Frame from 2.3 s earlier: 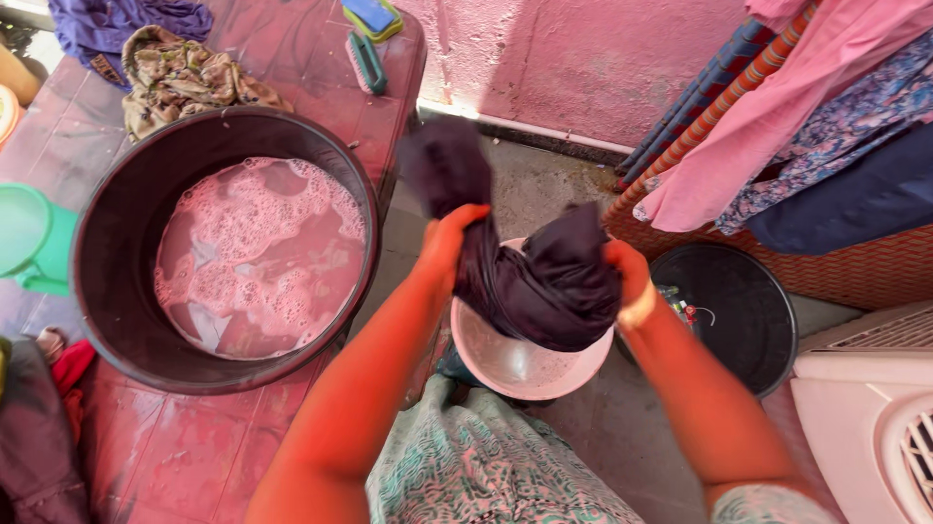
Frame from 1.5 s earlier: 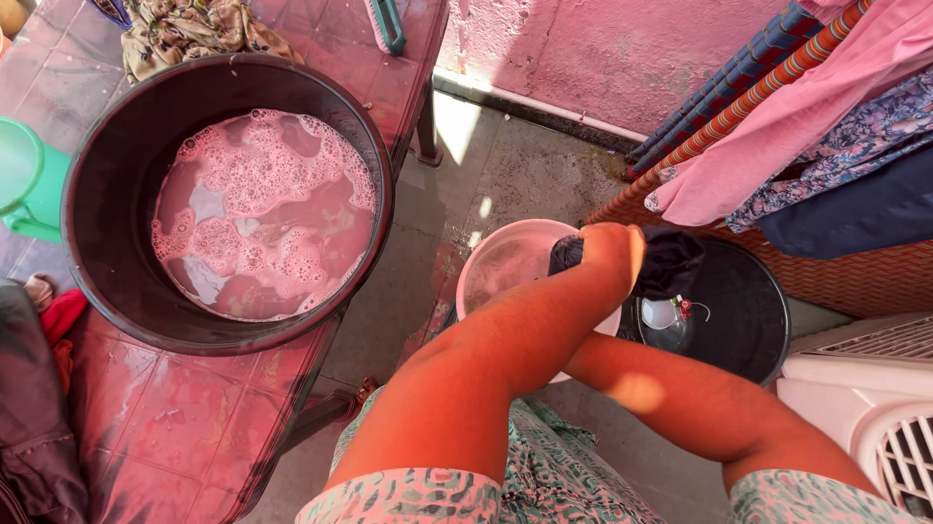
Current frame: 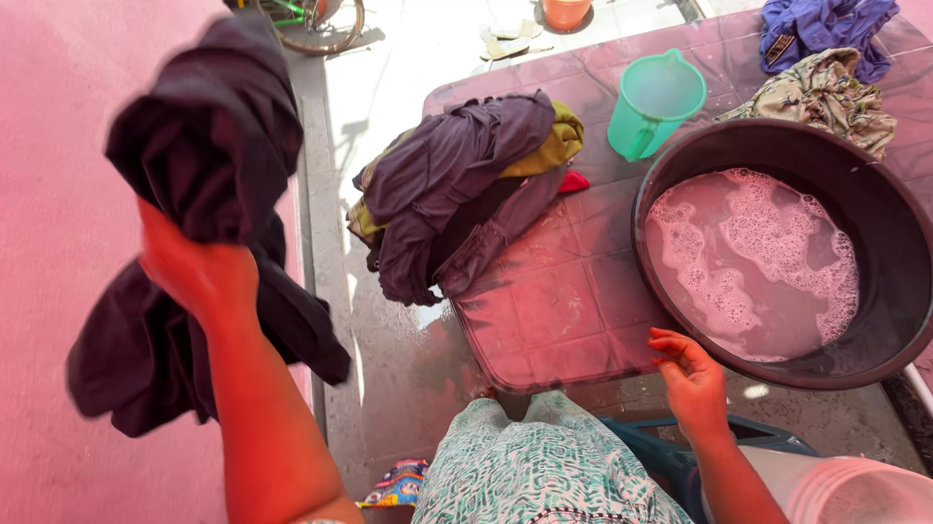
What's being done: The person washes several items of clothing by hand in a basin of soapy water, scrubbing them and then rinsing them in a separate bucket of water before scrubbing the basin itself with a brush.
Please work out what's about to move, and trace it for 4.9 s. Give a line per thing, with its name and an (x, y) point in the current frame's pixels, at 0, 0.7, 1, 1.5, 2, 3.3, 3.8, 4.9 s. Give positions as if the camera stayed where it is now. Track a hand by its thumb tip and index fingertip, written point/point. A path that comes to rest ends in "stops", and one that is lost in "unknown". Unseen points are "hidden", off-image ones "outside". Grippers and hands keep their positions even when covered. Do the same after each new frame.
dark navy garment: (204, 233) (454, 136) stops
beige floral garment: (816, 99) (816, 99) (816, 99) (816, 99) (816, 99) (856, 197) (707, 290) (712, 289)
left hand: (229, 192)/(162, 165) (506, 158)/(471, 128) (505, 160)/(468, 119) (607, 240)/(603, 187) (681, 251)/(688, 219) (654, 230)/(655, 205) (702, 337)/(711, 259) (680, 293)/(687, 257)
right hand: (662, 360)/(655, 343) (684, 455)/(682, 431) (695, 429)/(691, 404) (685, 253)/(687, 241) (769, 171)/(818, 114) outside (714, 268)/(728, 241) (728, 244)/(739, 241)

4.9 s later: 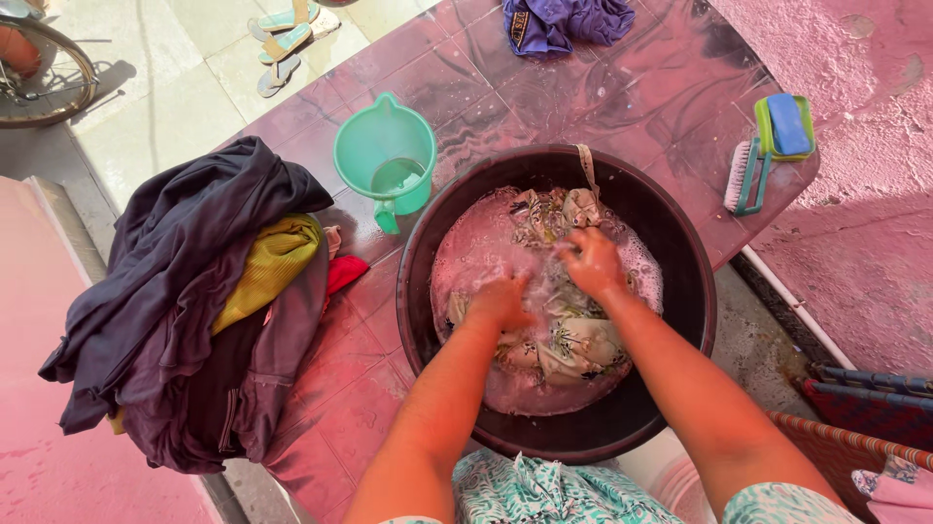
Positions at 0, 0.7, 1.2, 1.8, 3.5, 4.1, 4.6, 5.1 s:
beige floral garment: (561, 298) (738, 375) (568, 317) (555, 277) (651, 396) outside outside outside
left hand: (529, 320)/(528, 270) (605, 218)/(626, 178) (547, 275)/(542, 215) (503, 308)/(498, 295) (574, 238)/(567, 221) unknown
right hand: (560, 247)/(571, 236) outside (609, 285)/(622, 232) (543, 300)/(549, 255) (811, 341)/(802, 324) (730, 507)/(843, 438) outside outside

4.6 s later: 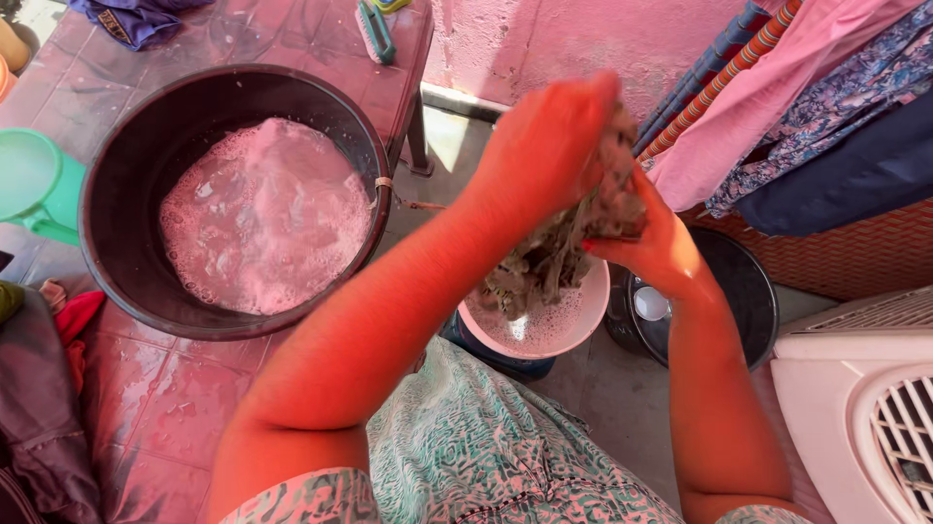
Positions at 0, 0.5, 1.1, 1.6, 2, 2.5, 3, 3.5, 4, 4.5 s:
beige floral garment: (569, 226) (531, 282) (539, 291) (542, 269) (646, 212) (538, 276) (527, 297) (576, 242) (709, 193) (570, 216)
left hand: (600, 150)/(604, 105) (500, 267)/(495, 228) (443, 227)/(412, 203) (502, 158)/(508, 126) (635, 166)/(649, 137) (516, 301)/(514, 263) (453, 326)/(449, 293) (526, 308)/(502, 219) (558, 214)/(542, 187) (582, 188)/(569, 158)
right hand: (580, 250)/(607, 179) (540, 330)/(522, 279) (514, 312)/(503, 292) (615, 281)/(601, 258) (668, 197)/(693, 121) (530, 309)/(516, 283) (527, 311)/(515, 296) (631, 221)/(601, 193) (809, 205)/(829, 174) (579, 296)/(631, 219)

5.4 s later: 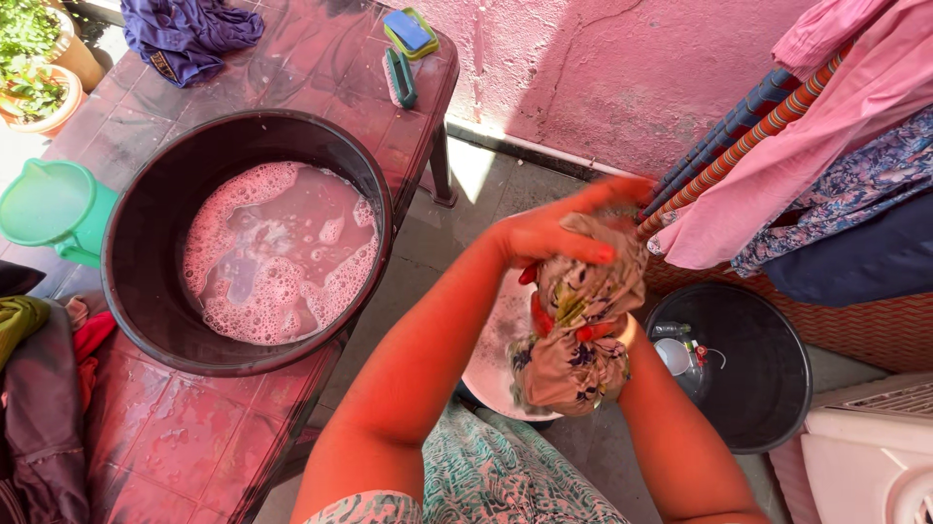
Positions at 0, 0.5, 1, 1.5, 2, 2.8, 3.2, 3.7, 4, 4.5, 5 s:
beige floral garment: (579, 313) (543, 336) (549, 351) (543, 259) (562, 249) (581, 237) (591, 256) (508, 293) (488, 312) (213, 470) outside
left hand: (609, 262)/(635, 213) (587, 267)/(594, 261) (591, 291)/(583, 261) (586, 294)/(572, 253) (589, 297)/(586, 272) (589, 262)/(610, 278) (608, 276)/(627, 296) (500, 275)/(517, 280) (382, 346)/(402, 304) (180, 475)/(130, 463) outside
right hand: (561, 308)/(556, 263) (527, 292)/(539, 260) (535, 294)/(545, 265) (604, 346)/(577, 243) (635, 285)/(588, 255) (551, 342)/(564, 323) (549, 362)/(563, 341) (531, 307)/(539, 290) (518, 290)/(500, 292) (348, 403)/(339, 349) (150, 508)/(101, 462)

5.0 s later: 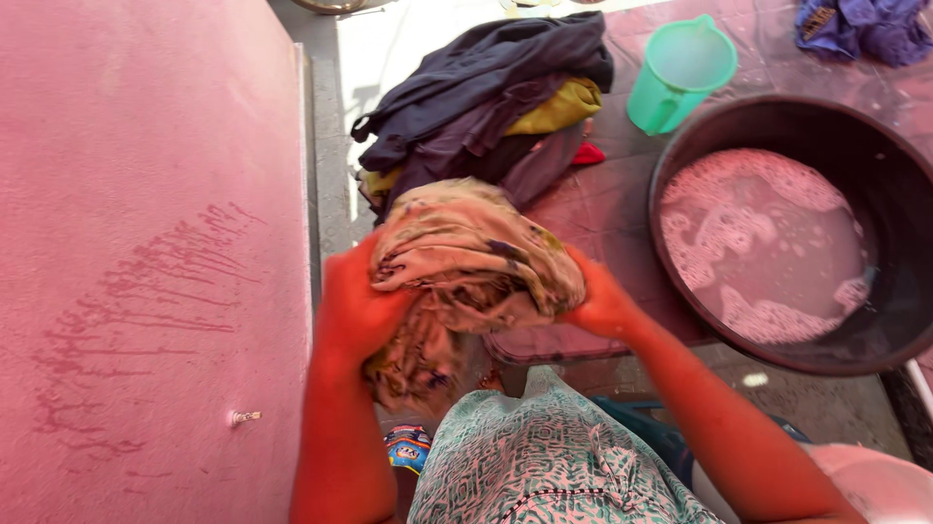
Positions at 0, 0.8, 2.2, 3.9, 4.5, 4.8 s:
beige floral garment: (459, 277) (441, 88) stops
purple uniform shirt: (840, 31) (840, 31) (853, 19) outside (891, 139) outside
left hand: (422, 281)/(415, 239) (472, 159)/(448, 107) (647, 288)/(663, 253) (695, 187)/(677, 165) (819, 115)/(827, 91) (870, 104)/(867, 60)
right hand: (541, 315)/(539, 251) (642, 112)/(647, 65) (791, 87)/(820, 72) outside (820, 185)/(860, 94) outside

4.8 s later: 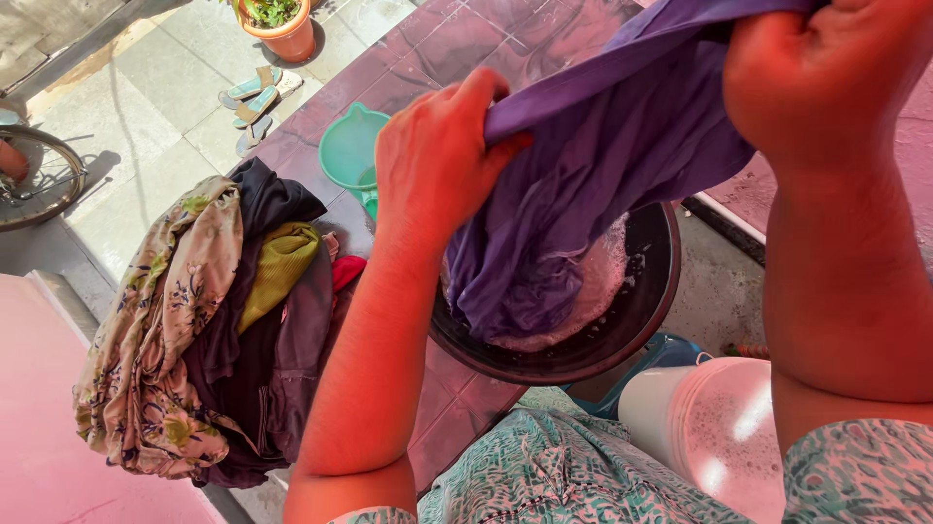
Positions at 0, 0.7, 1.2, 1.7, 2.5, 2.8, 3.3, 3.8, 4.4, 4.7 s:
purple uniform shirt: (590, 167) (528, 238) (528, 235) (526, 243) (704, 259) (777, 259) outside outside (745, 417) (736, 412)
left hand: (518, 140)/(485, 108) (523, 230)/(505, 196) (520, 227)/(507, 194) (499, 296)/(477, 248) (569, 257)/(535, 203) (527, 141)/(537, 136) (832, 188)/(846, 157) (812, 370)/(830, 332) (679, 422)/(699, 385) (663, 420)/(671, 391)
right hand: (736, 34)/(690, 22) (531, 230)/(537, 188) (530, 226)/(539, 188) (556, 251)/(579, 222) outside outside outside outside (752, 457)/(754, 408) (716, 440)/(711, 399)

